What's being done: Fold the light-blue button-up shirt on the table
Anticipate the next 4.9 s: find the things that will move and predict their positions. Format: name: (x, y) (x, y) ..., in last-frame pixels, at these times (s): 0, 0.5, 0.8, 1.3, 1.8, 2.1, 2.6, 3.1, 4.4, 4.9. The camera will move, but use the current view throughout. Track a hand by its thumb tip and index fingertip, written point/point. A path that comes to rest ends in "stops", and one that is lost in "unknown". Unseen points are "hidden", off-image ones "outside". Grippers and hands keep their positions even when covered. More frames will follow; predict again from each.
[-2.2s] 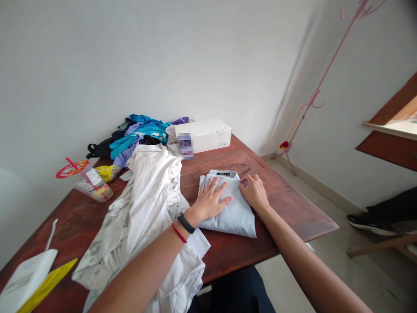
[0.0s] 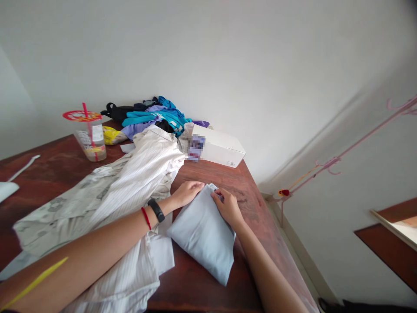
left hand: (204, 186)/(206, 186) (206, 193)/(206, 178) (204, 191)/(209, 189) (217, 213)/(220, 197) (214, 214)/(214, 196) (215, 215)/(213, 196) (214, 213)/(213, 197) (212, 213)/(212, 196) stops
right hand: (214, 193)/(213, 197) (213, 194)/(212, 197) (214, 195)/(212, 195) (216, 199)/(217, 187) (215, 197)/(219, 187) (217, 194)/(225, 184) (208, 231)/(214, 214) (199, 243)/(209, 222) (212, 220)/(222, 209) (212, 220)/(221, 208)

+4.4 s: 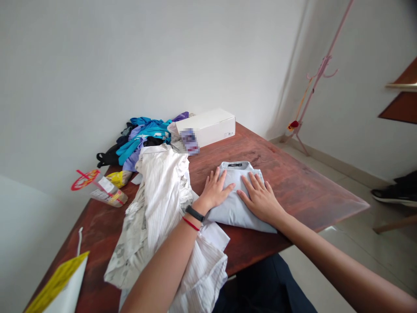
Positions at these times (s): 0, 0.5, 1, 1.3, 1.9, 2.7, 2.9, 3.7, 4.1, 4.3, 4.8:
light-blue button-up shirt: (236, 199) (237, 199) (238, 198) (239, 196) (240, 187) (239, 162) (238, 161) (241, 156) stops
left hand: (235, 185)/(226, 171) (235, 185)/(226, 171) (221, 179)/(221, 173) (219, 178)/(216, 173) (213, 181)/(221, 173) (224, 182)/(229, 178) (228, 181)/(233, 178) (231, 183)/(234, 181) stops
right hand: (239, 191)/(243, 177) (239, 191)/(242, 177) (243, 189)/(241, 177) (245, 214)/(238, 212) (259, 217)/(253, 201) (247, 172)/(246, 160) (241, 176)/(237, 162) unknown

